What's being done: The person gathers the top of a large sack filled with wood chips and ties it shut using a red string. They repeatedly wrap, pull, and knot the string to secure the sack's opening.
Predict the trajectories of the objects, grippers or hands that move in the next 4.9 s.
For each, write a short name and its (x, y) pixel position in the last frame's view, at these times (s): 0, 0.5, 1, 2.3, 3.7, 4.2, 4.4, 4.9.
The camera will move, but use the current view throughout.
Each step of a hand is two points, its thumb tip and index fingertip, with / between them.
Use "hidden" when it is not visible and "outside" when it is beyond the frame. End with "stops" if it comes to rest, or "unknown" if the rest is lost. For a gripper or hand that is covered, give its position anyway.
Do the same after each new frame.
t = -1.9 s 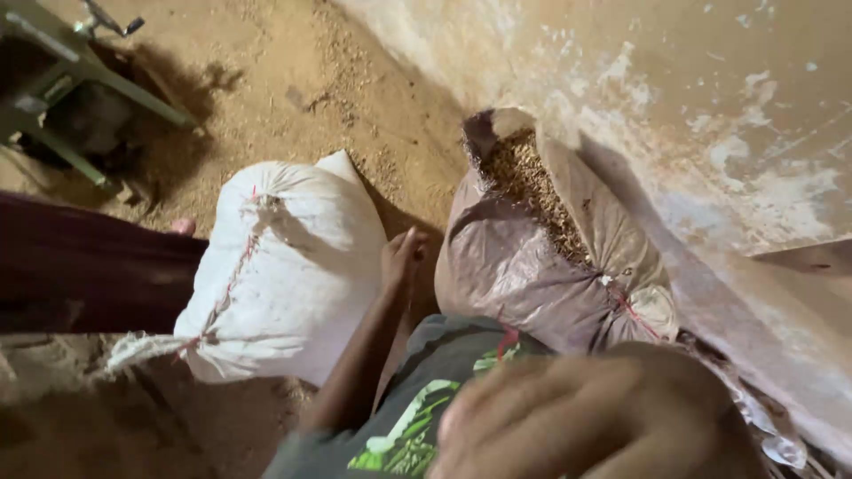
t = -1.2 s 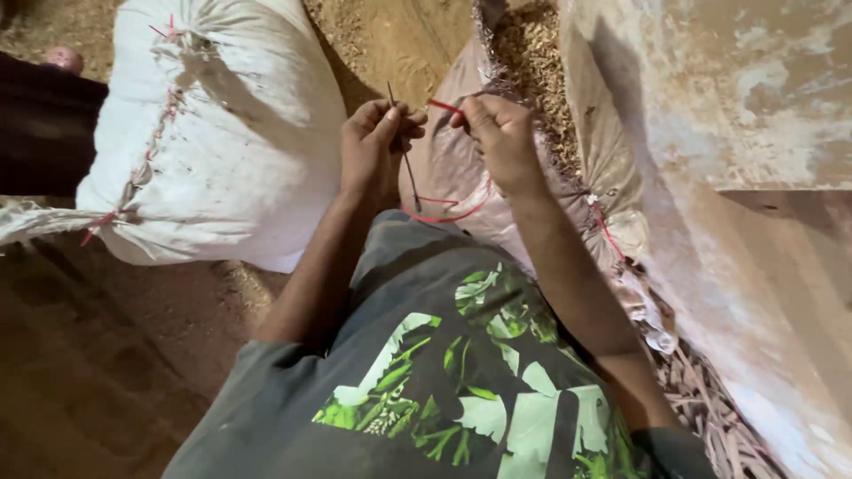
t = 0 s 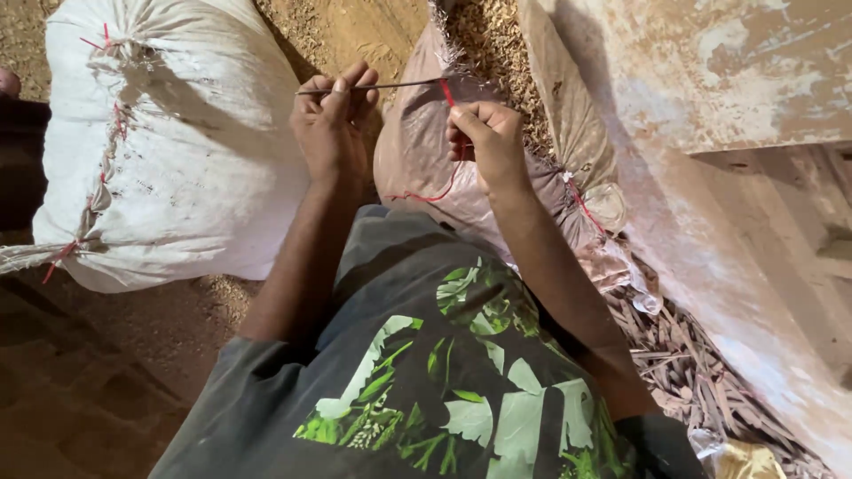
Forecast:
brown woven sack of wood chips: (513, 133) (513, 133) (513, 133) (520, 166) (510, 167) (497, 163) (507, 163) (513, 166)
red string: (453, 180) (460, 178) (454, 182) (488, 256) (504, 198) (504, 183) (504, 176) (504, 157)
long metal sack needle: (373, 87) (385, 90) (428, 113) (536, 205) hidden hidden hidden hidden
left hand: (337, 81)/(328, 81) (350, 86)/(339, 83) (398, 93)/(386, 81) (537, 153)/(534, 147) (533, 152)/(523, 155) (530, 151)/(517, 157) (533, 141)/(523, 142) (447, 122)/(436, 142)
right hand: (456, 110)/(452, 124) (464, 110)/(460, 123) (470, 130)/(462, 126) (524, 223)/(511, 226) (570, 151)/(564, 168) unknown

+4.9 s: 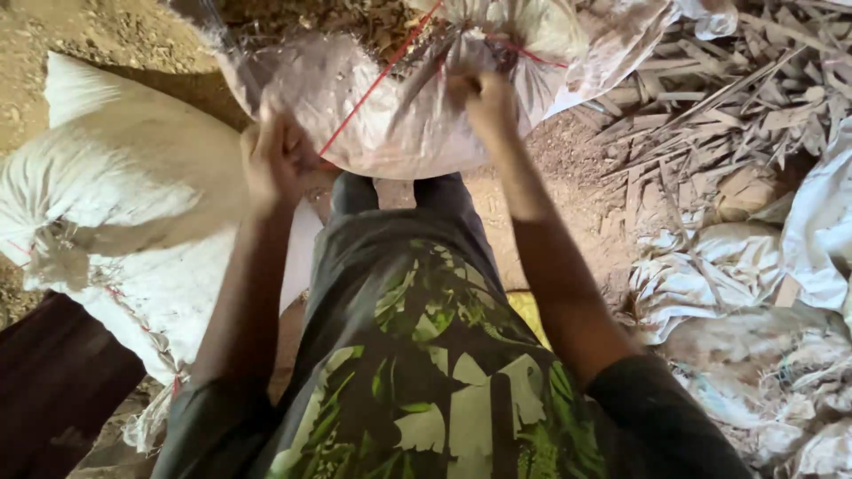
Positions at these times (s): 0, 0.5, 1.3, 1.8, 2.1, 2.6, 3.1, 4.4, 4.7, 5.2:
brown woven sack of wood chips: (399, 73) (395, 75) (393, 63) (404, 63) (399, 61) (391, 70) (404, 64) (389, 57) (393, 59) (374, 32)
red string: (373, 87) (371, 93) (425, 33) (350, 115) (356, 120) (374, 105) (380, 102) (378, 114) (378, 121) (385, 133)
left hand: (278, 113)/(289, 140) (316, 130)/(332, 148) (357, 98)/(350, 97) (436, 3)/(430, 1) (443, 2)/(437, 2) (439, 11)/(432, 10) (434, 11)/(439, 9) (447, 26)/(443, 26) (447, 32)/(448, 32) (446, 25)/(445, 31)
right hand: (461, 78)/(457, 76) (445, 57)/(452, 62) (462, 38)/(455, 40) outside/(456, 5) (484, 13)/(480, 30) (477, 14)/(466, 37) (461, 23)/(451, 33) (458, 18)/(466, 37) outside (452, 27)/(426, 27)

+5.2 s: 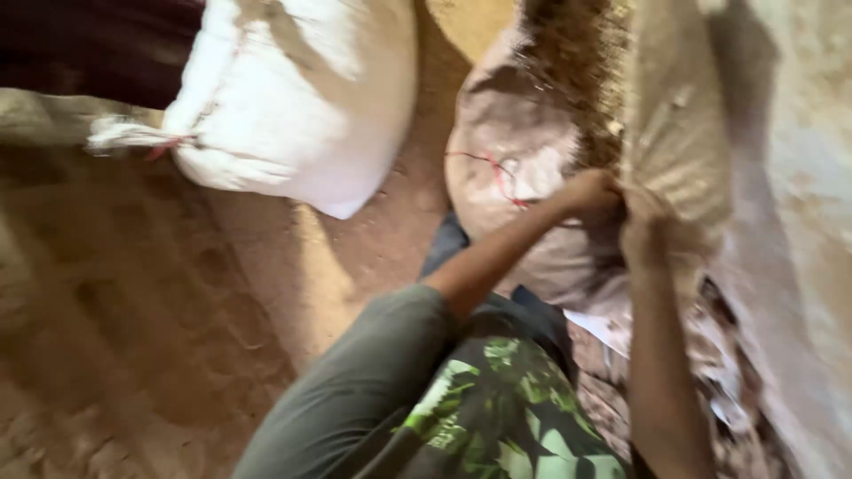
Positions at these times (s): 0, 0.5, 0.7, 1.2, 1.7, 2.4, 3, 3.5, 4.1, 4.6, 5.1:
brown woven sack of wood chips: (586, 146) (584, 133) (586, 131) (589, 144) (571, 134) (579, 134) (579, 136) (583, 137) (583, 139) (574, 115) (579, 181)
red string: (511, 197) (513, 192) (515, 194) (506, 196) (495, 177) (499, 179) (501, 182) (507, 183) (505, 184) (599, 180) (555, 206)
left hand: (621, 198)/(614, 200) (632, 199)/(621, 199) (633, 203)/(619, 199) (619, 210)/(619, 200) (616, 207)/(625, 202) (621, 204)/(620, 198) (617, 202)/(616, 196) (615, 193)/(610, 194) (619, 191)/(613, 191) (591, 199)/(587, 194) (452, 163)/(450, 161)
right hand: (635, 203)/(623, 184) (640, 203)/(633, 204) (653, 205)/(651, 210) (665, 189)/(659, 194) (683, 169)/(680, 172) (626, 205)/(629, 208) (626, 184)/(631, 173) (626, 199)/(613, 185) (631, 206)/(623, 200) (668, 181)/(676, 185) (594, 220)/(597, 214)

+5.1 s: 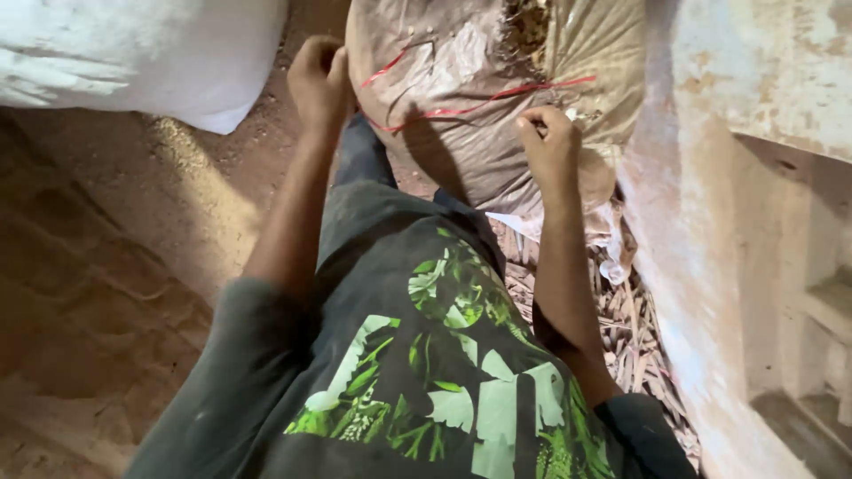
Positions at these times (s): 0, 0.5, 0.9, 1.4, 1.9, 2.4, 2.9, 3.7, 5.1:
brown woven sack of wood chips: (499, 73) (499, 73) (499, 73) (499, 73) (499, 73) (489, 59) (494, 48) (478, 51) hidden
red string: (473, 104) (510, 93) (486, 96) (491, 64) (497, 95) (491, 98) (483, 82) (460, 83) (493, 70)
long metal sack needle: (397, 56) (424, 96) (444, 125) (433, 33) (549, 106) (534, 146) (518, 74) (522, 76) hidden
left hand: (346, 54)/(342, 51) (397, 45)/(390, 54) (389, 146)/(383, 149) (436, 69)/(447, 87) (470, 72)/(469, 81) (507, 44)/(525, 24) (526, 35)/(519, 29) (535, 34)/(525, 36) unknown
right hand: (516, 118)/(519, 111) (440, 110)/(439, 111) (431, 127)/(417, 136) (468, 72)/(461, 79) (491, 125)/(481, 139) (469, 152)/(457, 160) (456, 118)/(443, 122) (458, 89)/(454, 94) (567, 34)/(568, 31)

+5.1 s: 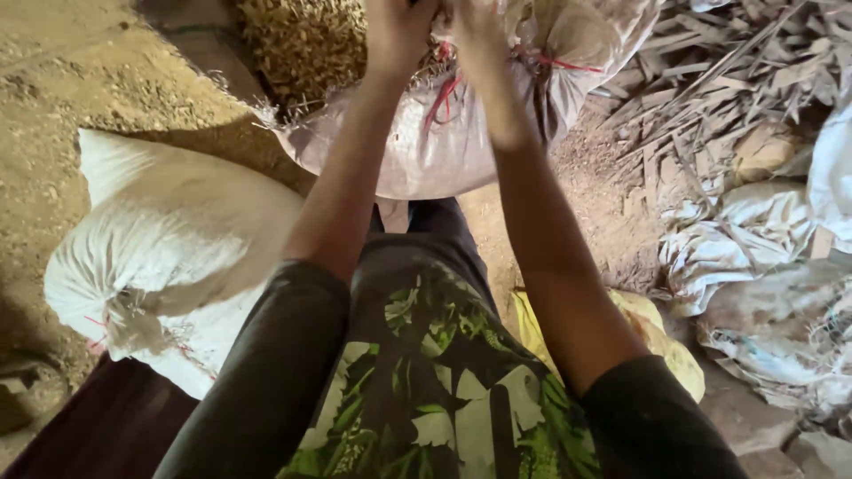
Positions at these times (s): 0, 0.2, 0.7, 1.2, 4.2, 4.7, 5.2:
brown woven sack of wood chips: hidden (403, 73) (398, 78) (418, 74) (384, 66) (393, 68) (417, 96)
red string: (439, 96) (441, 53) (424, 105) (442, 109) (363, 57) (366, 123) (397, 100)
long metal sack needle: hidden hidden hidden hidden (289, 48) (357, 124) (375, 125)
right hand: (445, 14)/(443, 9) (370, 45)/(357, 44) (442, 110)/(440, 97) (444, 171)/(434, 171) (328, 103)/(334, 112) (331, 171)/(325, 137) (389, 168)/(389, 148)

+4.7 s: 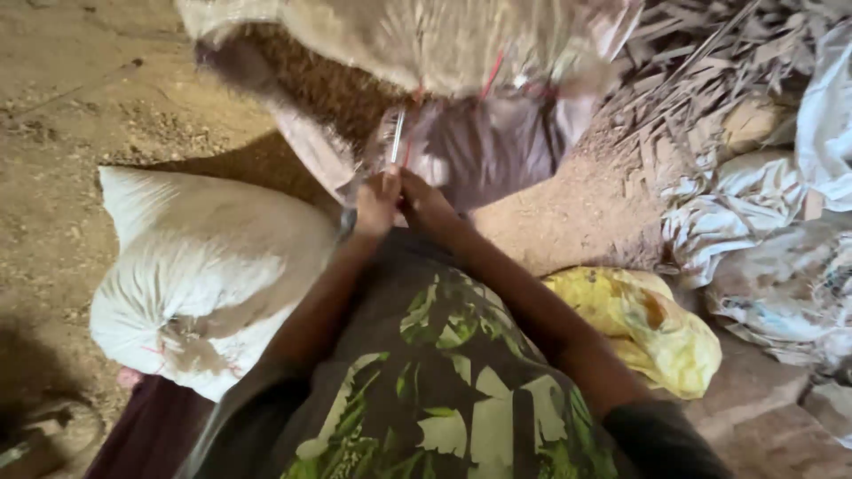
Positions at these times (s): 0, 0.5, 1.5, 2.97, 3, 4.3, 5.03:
brown woven sack of wood chips: (426, 87) (462, 116) (413, 80) (408, 96) (407, 95) (401, 97) (416, 78)
red string: (410, 140) (441, 116) (440, 140) (409, 90) (409, 87) (428, 85) (380, 110)
long metal sack needle: (397, 141) (410, 140) (432, 138) hidden hidden (401, 49) (250, 34)
left hand: (359, 119)/(369, 142) (430, 139)/(443, 142) (408, 85)/(403, 82) (390, 58)/(387, 73) (388, 55)/(386, 72) (377, 60)/(378, 71) (279, 78)/(289, 109)
right hand: (386, 187)/(379, 157) (437, 179)/(437, 161) (445, 198)/(443, 182) (417, 128)/(415, 123) (418, 133)/(417, 128) (416, 30)/(420, 22) (295, 125)/(295, 112)

